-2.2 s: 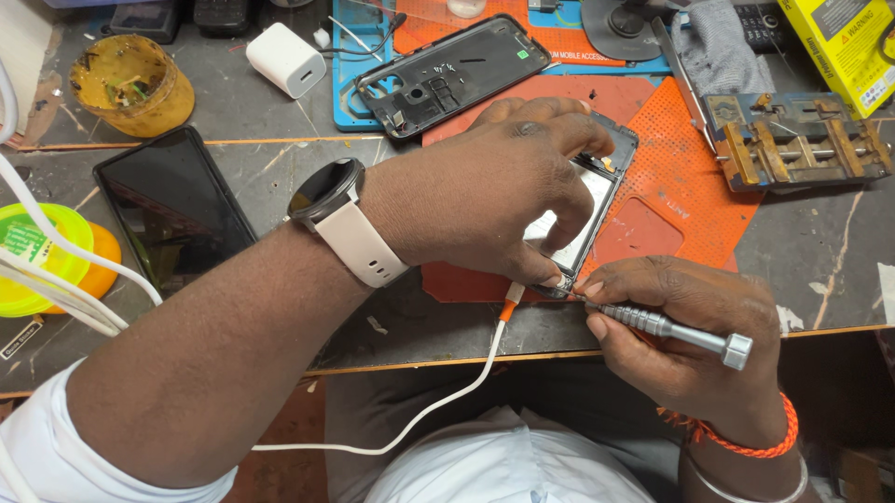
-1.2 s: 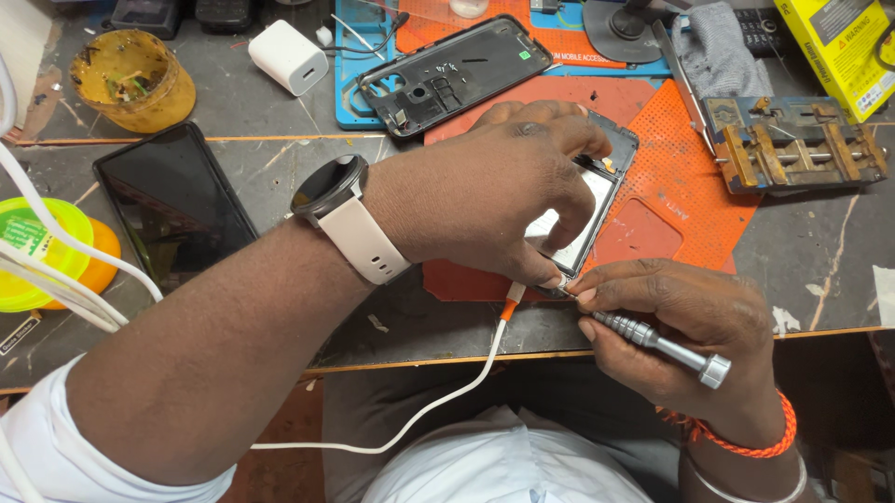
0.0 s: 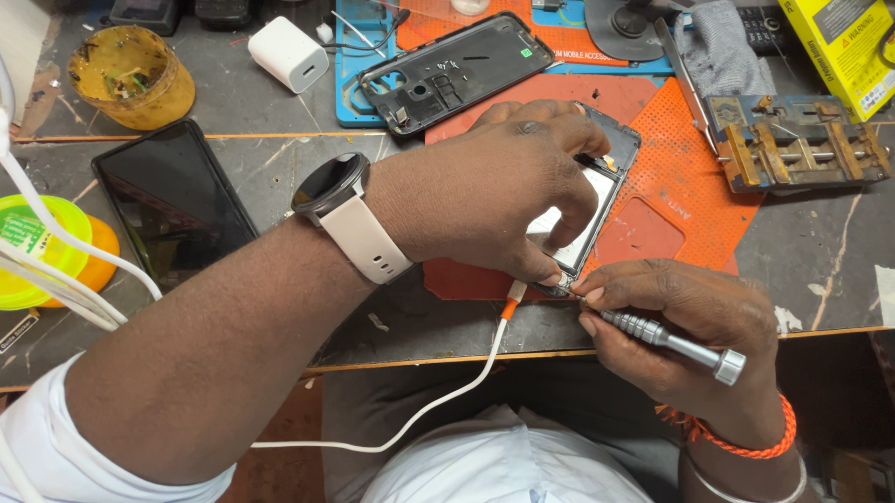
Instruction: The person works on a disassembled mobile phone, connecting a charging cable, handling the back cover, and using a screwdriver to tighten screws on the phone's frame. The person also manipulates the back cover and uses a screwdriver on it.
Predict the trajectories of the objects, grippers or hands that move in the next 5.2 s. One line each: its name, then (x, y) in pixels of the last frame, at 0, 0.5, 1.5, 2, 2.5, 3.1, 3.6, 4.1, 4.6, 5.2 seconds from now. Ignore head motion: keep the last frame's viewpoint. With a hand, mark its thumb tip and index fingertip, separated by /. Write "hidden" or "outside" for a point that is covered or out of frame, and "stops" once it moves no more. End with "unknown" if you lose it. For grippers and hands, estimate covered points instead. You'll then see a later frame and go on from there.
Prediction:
silver precision screwdriver: (663, 337) (656, 346) (642, 361) (640, 365) (654, 362) (655, 359) (653, 362) (653, 360) (654, 362) (778, 232)
left hand: (546, 290)/(540, 248) (546, 291)/(540, 250) (545, 270)/(547, 246) (547, 260)/(552, 242) (550, 262)/(554, 242) (548, 261)/(553, 242) (548, 258)/(553, 242) (548, 264)/(556, 243) (551, 263)/(556, 244) (563, 157)/(553, 144)
right hand: (586, 315)/(601, 297) (584, 321)/(596, 305) (573, 327)/(588, 314) (574, 332)/(587, 319) (576, 328)/(595, 316) (577, 327)/(594, 314) (577, 327)/(593, 316) (577, 328)/(593, 314) (579, 327)/(595, 314) (723, 233)/(715, 194)

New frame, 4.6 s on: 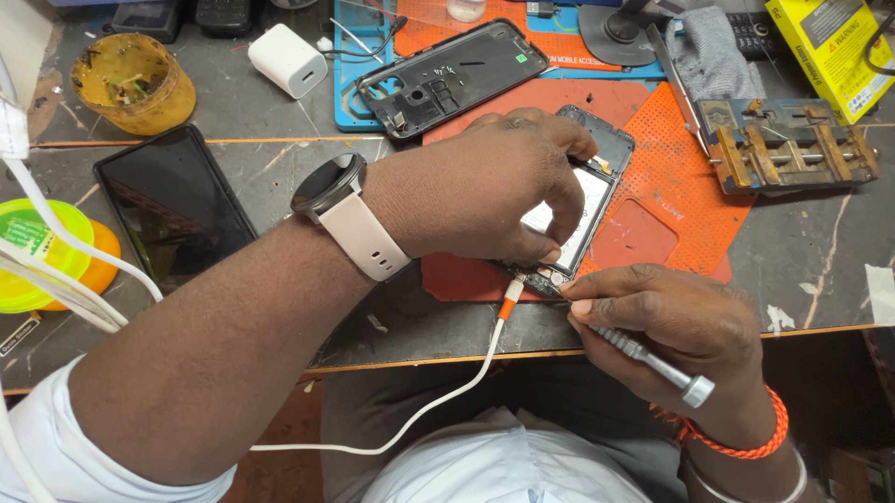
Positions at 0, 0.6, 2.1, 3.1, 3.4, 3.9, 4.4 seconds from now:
silver precision screwdriver: (643, 355) (751, 224) (650, 92) (681, 99) stops
opened phone with white battery: (579, 208) (560, 213) (594, 207) (560, 213) (564, 203) (556, 203) (557, 201)
small black plastic cover plate: hidden hidden (567, 278) (548, 276) (545, 273) (536, 272) (529, 267)
left hand: (544, 261)/(548, 243) (552, 157)/(542, 145) (540, 260)/(543, 255) (505, 277)/(525, 247) (521, 260)/(538, 237) (502, 255)/(479, 217) (500, 259)/(468, 224)
right hand: (572, 324)/(587, 311) (710, 228)/(701, 191) (612, 89)/(637, 54) (582, 267)/(595, 229) (575, 308)/(607, 261) (572, 307)/(614, 265) (553, 304)/(615, 262)

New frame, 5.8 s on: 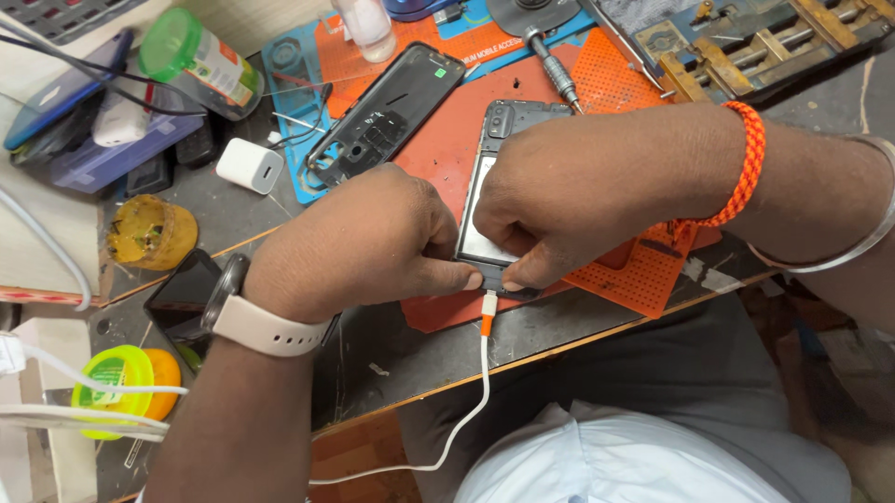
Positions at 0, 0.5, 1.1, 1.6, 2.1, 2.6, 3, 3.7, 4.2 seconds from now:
opened phone with white battery: (498, 201) (496, 201) (507, 198) (502, 197) (489, 202) stops
small black plastic cover plate: (494, 277) (490, 275) (499, 279) (493, 278) (480, 285) (471, 287) stops
left hand: (470, 285)/(430, 269) (469, 287)/(428, 277) (463, 281)/(425, 266) (445, 274)/(407, 253) (434, 276)/(393, 256) (433, 278)/(390, 263) (436, 284)/(394, 276) (443, 285)/(401, 269) (445, 292)/(398, 273)
right hand: (521, 287)/(559, 251) (513, 305)/(562, 254) (530, 298)/(555, 260) (533, 300)/(475, 275) (524, 305)/(455, 275) (519, 308)/(464, 272) (521, 301)/(458, 279) (516, 306)/(494, 275) (512, 310)/(508, 268)

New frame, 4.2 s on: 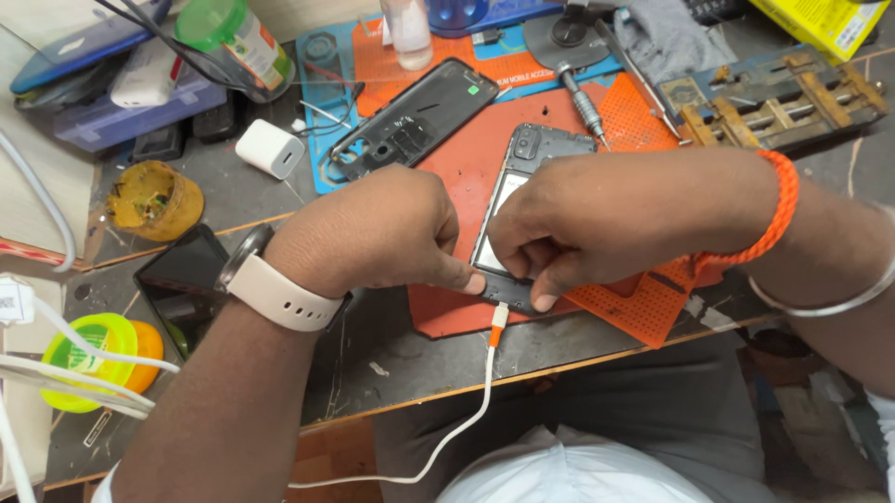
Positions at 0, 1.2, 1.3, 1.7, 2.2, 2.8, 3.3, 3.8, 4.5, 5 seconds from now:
silver precision screwdriver: (582, 103) (574, 98) (566, 89) (539, 55) (515, 99) (548, 60) (544, 58) (551, 54) (570, 98) (517, 243)
left hand: (468, 295)/(423, 271) (450, 125)/(402, 140) (448, 127)/(402, 140) (420, 79)/(391, 111) (416, 75)/(392, 103) (438, 148)/(444, 132) (476, 157)/(470, 148) (486, 158)/(460, 157) (485, 243)/(431, 207) (487, 291)/(452, 247)
right hand: (535, 319)/(534, 279) (574, 100)/(576, 55) (572, 105)/(572, 51) (520, 92)/outside (498, 127)/(475, 51) (539, 79)/outside (536, 77)/outside (545, 61)/outside (565, 125)/(543, 76) (528, 265)/(483, 240)

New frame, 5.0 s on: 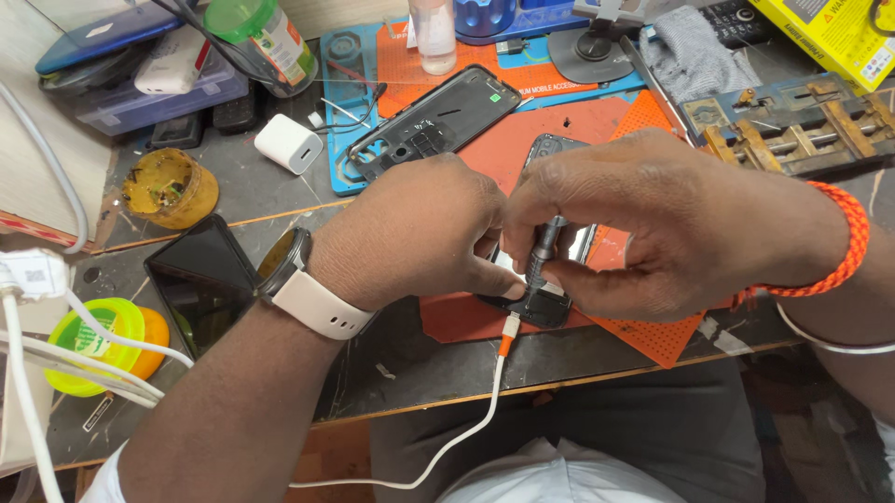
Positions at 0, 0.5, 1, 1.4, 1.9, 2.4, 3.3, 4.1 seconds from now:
silver precision screwdriver: (543, 254) (545, 273) (533, 303) (517, 302) (516, 305) (515, 308) hidden (580, 71)
left hand: (508, 300)/(475, 254) (508, 301)/(471, 254) (494, 294)/(464, 256) (496, 302)/(456, 256) (496, 298)/(461, 253) (491, 303)/(454, 260) (494, 303)/(454, 257) (475, 324)/(453, 274)
right hand: (560, 277)/(518, 249) (547, 320)/(502, 267) (559, 331)/(496, 304) (553, 344)/(482, 288) (576, 352)/(478, 318) (555, 354)/(526, 309) (579, 342)/(520, 315) (556, 100)/(571, 40)

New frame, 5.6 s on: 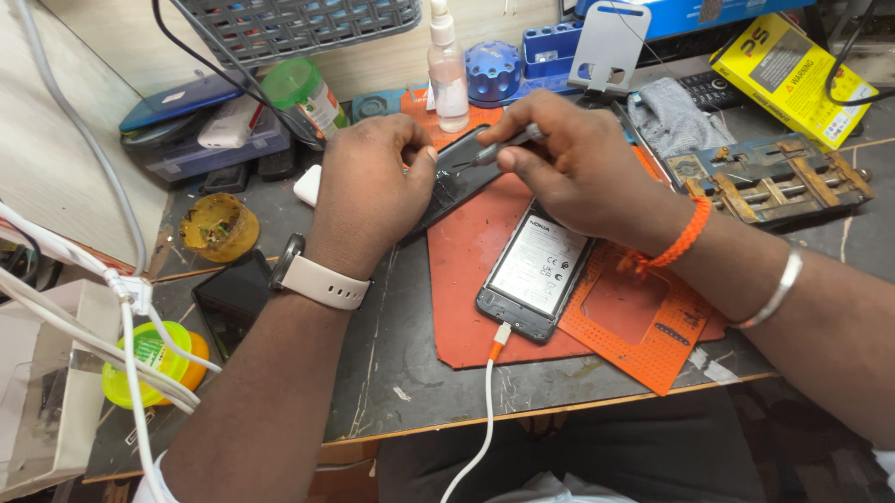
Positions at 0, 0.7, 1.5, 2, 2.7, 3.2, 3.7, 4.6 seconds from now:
silver precision screwdriver: (503, 147) (543, 143) (552, 147) (553, 180) (544, 148) (563, 238) (536, 260) (543, 251)
opened phone with white battery: (538, 263) (538, 263) (538, 263) (538, 263) (538, 263) (562, 280) (555, 260) (554, 264)
left hand: (437, 152)/(426, 150) (474, 195)/(467, 185) (478, 205)/(473, 191) (495, 238)/(484, 223) (499, 221)/(483, 205) (506, 316)/(482, 281) (498, 306)/(469, 276) (503, 310)/(467, 276)
right hand: (505, 157)/(501, 135) (545, 150)/(545, 128) (557, 156)/(554, 133) (553, 185)/(552, 168) (531, 177)/(532, 106) (565, 257)/(558, 208) (538, 284)/(521, 243) (538, 280)/(530, 228)

